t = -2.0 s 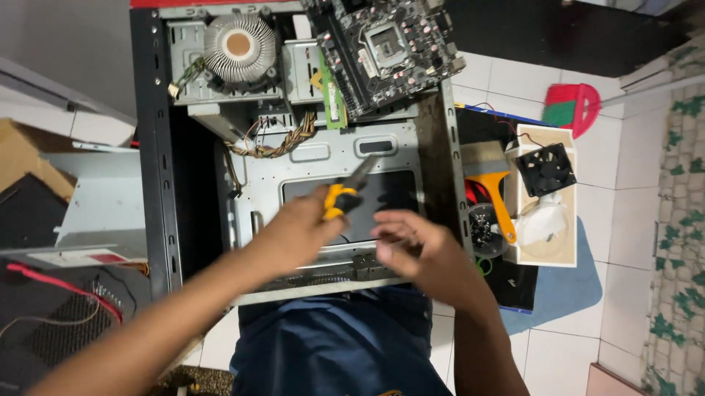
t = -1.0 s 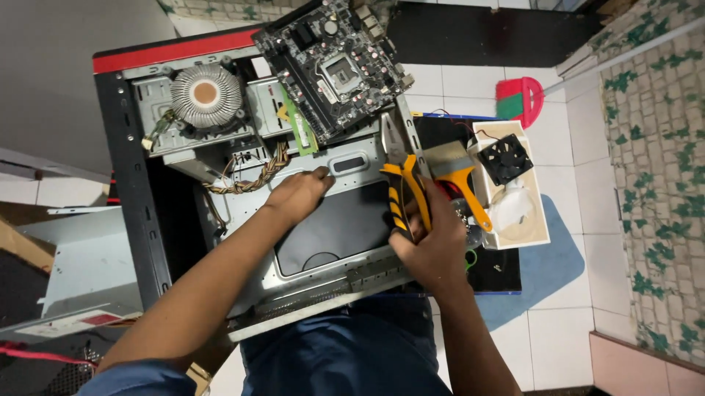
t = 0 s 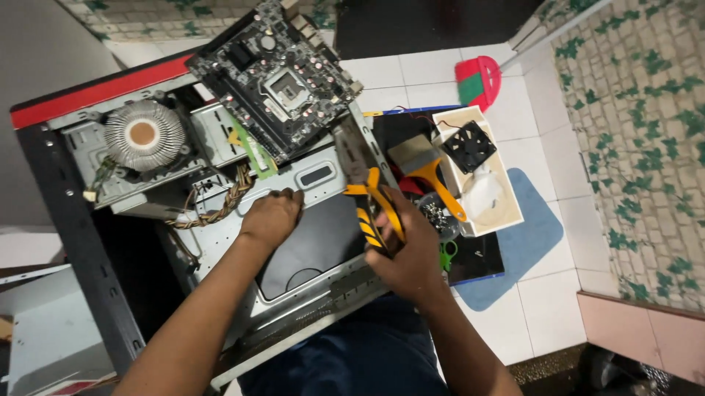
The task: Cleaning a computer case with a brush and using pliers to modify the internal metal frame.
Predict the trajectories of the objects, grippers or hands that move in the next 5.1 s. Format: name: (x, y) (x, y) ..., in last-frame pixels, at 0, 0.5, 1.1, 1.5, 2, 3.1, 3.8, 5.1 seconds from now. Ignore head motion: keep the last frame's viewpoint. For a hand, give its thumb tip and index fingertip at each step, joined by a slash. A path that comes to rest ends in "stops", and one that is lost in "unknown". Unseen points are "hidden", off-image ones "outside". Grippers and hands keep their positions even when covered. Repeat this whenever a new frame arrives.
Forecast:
yellow and black pliers: (369, 196) (371, 194) (371, 195) (371, 193) (422, 185) (401, 256) (465, 228) (458, 222)
left hand: (291, 207)/(294, 201) (302, 208)/(291, 206) (293, 213)/(297, 201) (291, 207)/(291, 207) (335, 231)/(336, 222) (366, 276)/(366, 269) (262, 228)/(255, 230) (362, 266)/(381, 226)
right hand: (369, 248)/(385, 189) (369, 243)/(385, 189) (375, 241)/(389, 187) (374, 242)/(389, 188) (390, 242)/(415, 191) (392, 308)/(373, 277) (457, 237)/(448, 233) (422, 248)/(430, 222)

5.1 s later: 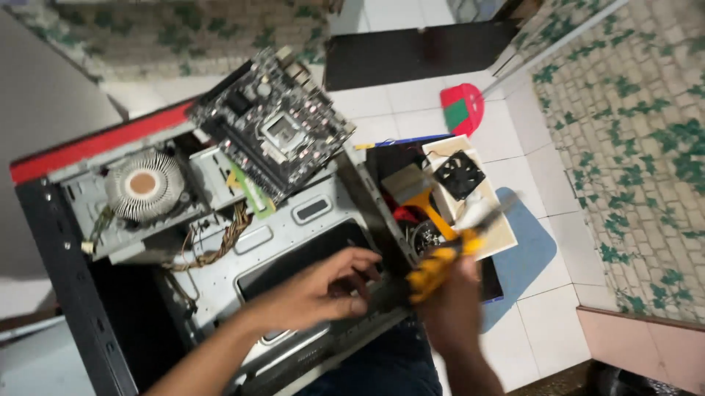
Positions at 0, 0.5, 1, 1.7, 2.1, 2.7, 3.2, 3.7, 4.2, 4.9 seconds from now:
yellow and black pliers: (454, 253) (367, 258) (303, 284) (301, 290) (303, 297) (308, 294) (309, 293) (309, 291) (309, 306) (309, 308)
left hand: (364, 306)/(380, 263) (348, 288)/(351, 245) (310, 302)/(287, 288) (303, 301)/(294, 273) (305, 313)/(298, 276) (303, 316)/(303, 280) (294, 313)/(309, 269) (291, 308)/(310, 268) (301, 338)/(298, 298) (304, 333)/(299, 302)
right hand: (421, 280)/(427, 254) (363, 277)/(353, 274) (380, 276)/(380, 272) (380, 278)/(379, 273) (374, 279)/(375, 276) (370, 285)/(375, 276) (372, 289)/(376, 277) (371, 292)/(374, 277) (371, 290)/(374, 277) (375, 295)/(377, 278)

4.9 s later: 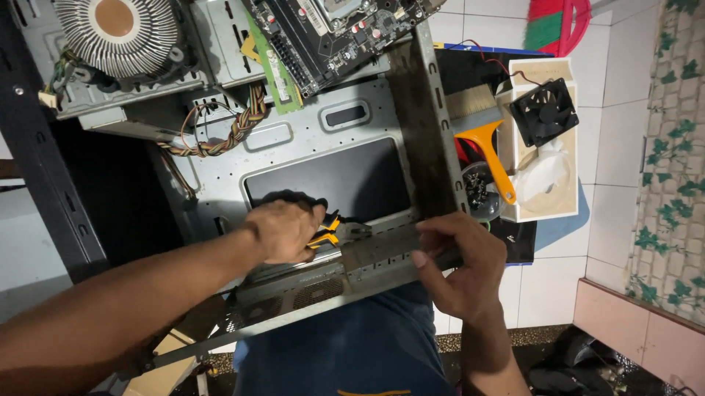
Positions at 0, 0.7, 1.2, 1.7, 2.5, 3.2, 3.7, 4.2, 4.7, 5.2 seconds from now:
yellow and black pliers: (321, 231) (321, 233) (320, 233) (319, 233) (328, 213) (323, 228) (321, 235) (329, 212) (319, 237) (319, 238)
left hand: (310, 256)/(310, 221) (299, 255)/(309, 213) (298, 253)/(305, 217) (301, 228)/(301, 217) (293, 203)/(313, 193) (287, 236)/(310, 204) (305, 233)/(294, 235) (293, 203)/(306, 200) (293, 237)/(293, 242) (299, 241)/(300, 236)
right hand: (412, 251)/(419, 229) (414, 258)/(423, 225) (418, 260)/(424, 229) (420, 263)/(426, 227) (428, 275)/(434, 228) (433, 276)/(432, 237) (435, 280)/(428, 239) (431, 282)/(434, 233) stops

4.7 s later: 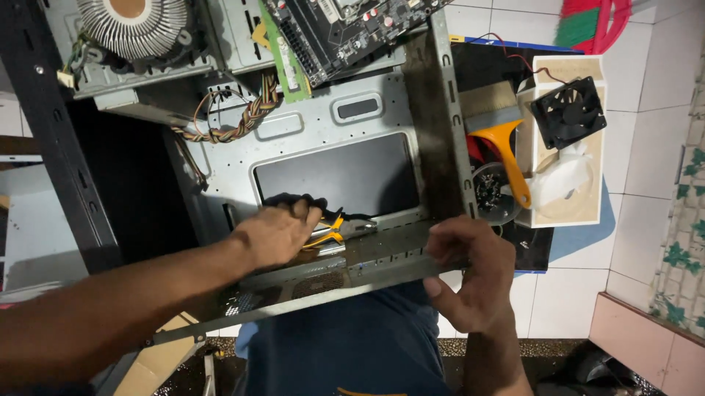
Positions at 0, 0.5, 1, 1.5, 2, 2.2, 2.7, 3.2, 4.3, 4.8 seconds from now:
yellow and black pliers: (325, 230) (325, 231) (324, 230) (329, 218) (347, 196) (357, 189) (324, 230) (329, 213) (324, 230) (324, 227)
left hand: (298, 228)/(299, 233) (304, 233)/(306, 228) (304, 225)/(306, 221) (297, 211)/(312, 205) (319, 185)/(332, 178) (341, 164)/(360, 170) (302, 224)/(301, 225) (298, 205)/(320, 192) (306, 228)/(299, 229) (286, 234)/(309, 220)
right hand: (429, 281)/(435, 233) (429, 281)/(435, 234) (429, 282)/(434, 236) (425, 283)/(432, 234) (422, 289)/(449, 227) (420, 284)/(454, 228) (420, 282)/(439, 231) (420, 282)/(450, 227) stops

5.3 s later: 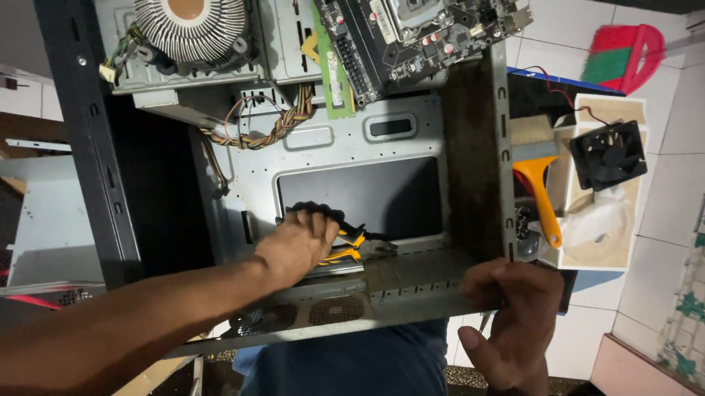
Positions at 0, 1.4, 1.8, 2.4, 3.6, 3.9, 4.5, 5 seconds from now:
yellow and black pliers: (345, 245) (348, 233) (372, 212) (345, 248) (344, 249) (346, 247) (362, 224) (342, 249)
left hand: (309, 235)/(318, 228) (314, 221)/(340, 206) (345, 195)/(359, 188) (300, 241)/(316, 239) (308, 239)/(313, 242) (307, 238)/(319, 234) (323, 201)/(340, 200) (290, 248)/(332, 228)
right hand: (466, 330)/(503, 278) (469, 337)/(510, 286) (468, 334)/(513, 289) (466, 335)/(505, 288) (458, 331)/(497, 281) (460, 332)/(499, 284) (457, 329)/(509, 289) (455, 327)/(498, 280)

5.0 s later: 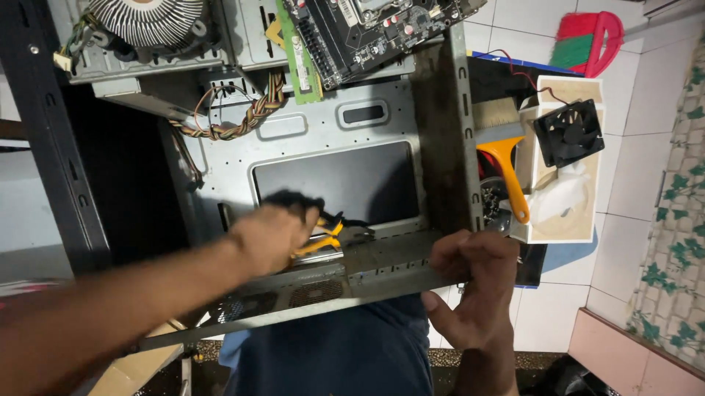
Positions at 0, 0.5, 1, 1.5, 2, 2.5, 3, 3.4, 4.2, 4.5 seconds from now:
yellow and black pliers: (322, 234) (325, 229) (353, 201) (324, 236) (324, 233) (342, 212) (303, 220) (336, 235) (506, 264) (514, 275)
left hand: (269, 236)/(311, 215) (283, 221)/(301, 212) (351, 186)/(356, 174) (295, 263)/(310, 208) (291, 228)/(303, 219) (318, 191)/(328, 195) (292, 241)/(297, 223) (309, 253)/(305, 256) (364, 226)/(377, 226) (374, 223)/(381, 226)
right hand: (426, 294)/(465, 248) (419, 289)/(459, 249) (423, 291)/(468, 252) (421, 290)/(456, 249) (419, 290)/(452, 249) (424, 292)/(460, 246) (426, 259)/(430, 239) (405, 224)/(398, 197) (646, 311)/(628, 306) (648, 329)/(637, 326)

